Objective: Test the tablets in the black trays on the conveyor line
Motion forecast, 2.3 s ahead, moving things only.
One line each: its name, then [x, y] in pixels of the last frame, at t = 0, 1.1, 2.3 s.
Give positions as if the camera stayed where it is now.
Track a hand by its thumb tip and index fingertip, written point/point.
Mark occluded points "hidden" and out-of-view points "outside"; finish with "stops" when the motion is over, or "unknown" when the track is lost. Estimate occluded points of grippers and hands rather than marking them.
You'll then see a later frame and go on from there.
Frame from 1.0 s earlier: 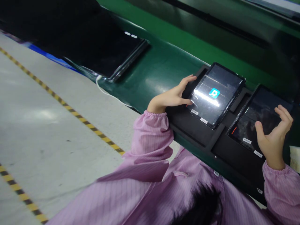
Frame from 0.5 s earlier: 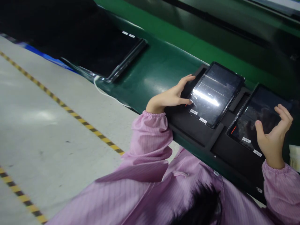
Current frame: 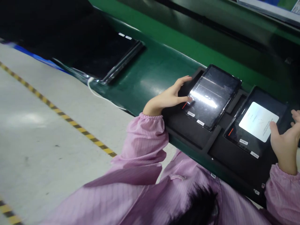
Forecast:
left hand: [192, 100]/[192, 77] [207, 94]/[205, 69] [205, 101]/[205, 73]
right hand: [269, 124]/[290, 110] [260, 121]/[285, 109] [266, 121]/[285, 112]

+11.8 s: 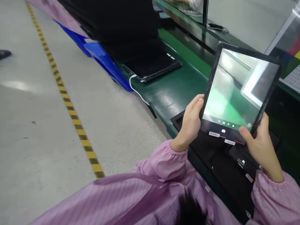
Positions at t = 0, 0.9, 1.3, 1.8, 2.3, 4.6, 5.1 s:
black tablet with two white labels: [240, 92] [214, 114] stops
small white foam block: hidden [288, 178] [288, 178] [288, 178] [282, 160] [230, 123] [291, 168]
left hand: [203, 98]/[210, 103] [200, 106]/[207, 104] [214, 136]/[213, 132] [230, 162]/[235, 158] [243, 171]/[244, 167] unknown
right hand: [239, 128]/[258, 105] [256, 161]/[282, 147] [251, 159]/[281, 146] [279, 179]/outside [273, 166]/[296, 170] [223, 127]/[228, 122] [282, 165]/[289, 157]

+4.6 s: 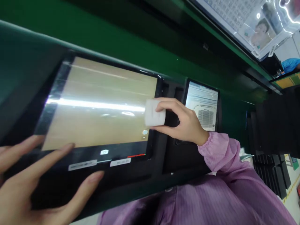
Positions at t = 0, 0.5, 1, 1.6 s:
small white foam block: [155, 112] [232, 112] [233, 121] hidden
right hand: [146, 125]/[151, 113] [227, 114]/[229, 105] unknown

